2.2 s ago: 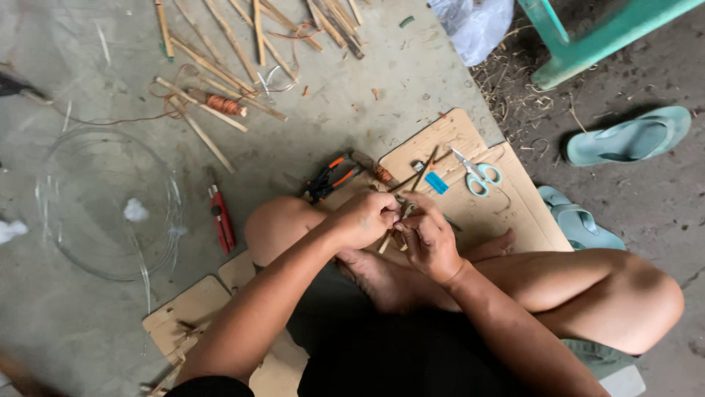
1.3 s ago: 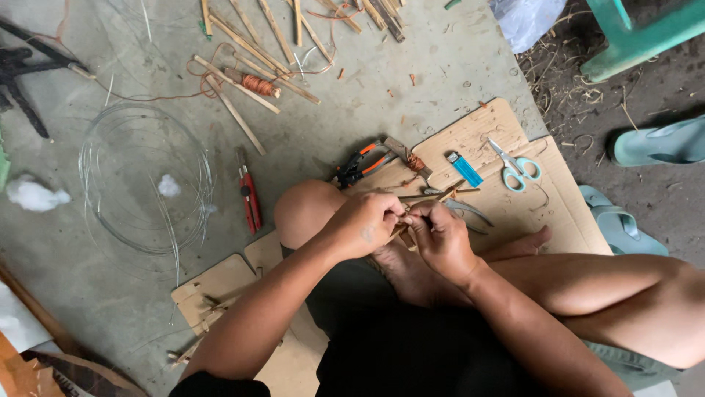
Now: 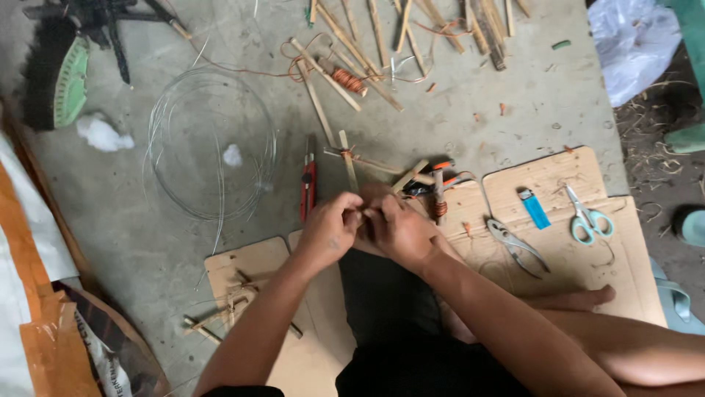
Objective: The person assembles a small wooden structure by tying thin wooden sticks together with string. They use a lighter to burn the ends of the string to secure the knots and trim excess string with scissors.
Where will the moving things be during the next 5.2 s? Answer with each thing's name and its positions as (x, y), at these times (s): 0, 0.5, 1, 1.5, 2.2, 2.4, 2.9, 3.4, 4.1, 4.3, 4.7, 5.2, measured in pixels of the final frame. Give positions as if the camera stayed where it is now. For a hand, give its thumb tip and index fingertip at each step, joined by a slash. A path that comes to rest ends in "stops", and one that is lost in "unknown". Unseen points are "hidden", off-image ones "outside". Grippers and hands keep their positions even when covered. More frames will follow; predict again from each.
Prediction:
triangular frame of tied wooden sticks: (374, 183) (374, 188) (371, 185) (376, 180) (385, 171) (378, 171) (374, 175) (371, 181) (368, 182) (370, 180) (376, 180) (377, 175)
left hand: (359, 209)/(359, 200) (359, 209)/(354, 194) (366, 210)/(364, 201) (373, 215)/(372, 177) (391, 214)/(408, 181) (386, 215)/(378, 176) (371, 213)/(344, 176) (369, 210)/(347, 178) (383, 223)/(371, 218) (386, 223)/(373, 216) (374, 224)/(379, 221) (373, 212)/(371, 213)
right hand: (371, 209)/(374, 205) (372, 220)/(375, 219) (375, 219)/(379, 219) (383, 229)/(381, 218) (401, 222)/(390, 214) (391, 222)/(390, 214) (381, 213)/(383, 210) (380, 215)/(375, 212) (383, 216)/(383, 218) (383, 216)/(384, 218) (386, 209)/(384, 214) (391, 194)/(391, 190)

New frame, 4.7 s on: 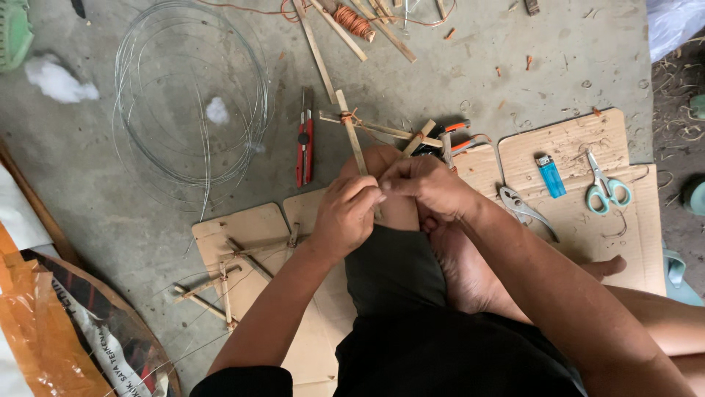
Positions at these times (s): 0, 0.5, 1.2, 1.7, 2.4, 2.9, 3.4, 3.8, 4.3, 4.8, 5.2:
triangular frame of tied wooden sticks: (381, 148) (382, 140) (380, 154) (372, 152) (369, 167) (356, 170) stops
left hand: (372, 199)/(379, 197) (372, 185)/(371, 185) (389, 178)/(386, 182) (367, 176)/(365, 190) (369, 195)/(363, 198) (369, 211)/(363, 209) (369, 200)/(366, 202) (376, 201)/(372, 204) (371, 199)/(380, 178) (367, 208)/(363, 180) (365, 208)/(363, 181)
right hand: (387, 183)/(385, 188) (394, 163)/(395, 159) (398, 168)/(410, 179) (383, 172)/(408, 183) (387, 201)/(383, 192) (379, 219)/(376, 210) (381, 201)/(381, 197) (371, 214)/(369, 201) (369, 226)/(367, 223) (378, 202)/(377, 200) (375, 202)/(371, 197)

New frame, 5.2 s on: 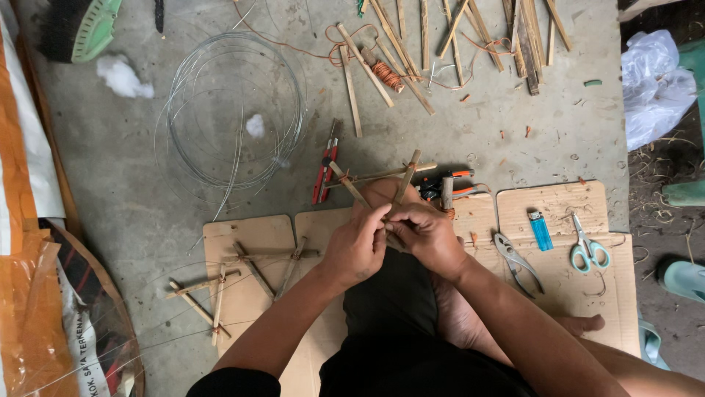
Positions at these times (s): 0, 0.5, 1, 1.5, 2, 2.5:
left hand: (382, 229)/(387, 203) (382, 223)/(381, 206) (384, 219)/(380, 206) (390, 229)/(383, 223) (385, 226)/(377, 223) (378, 217)/(377, 226)

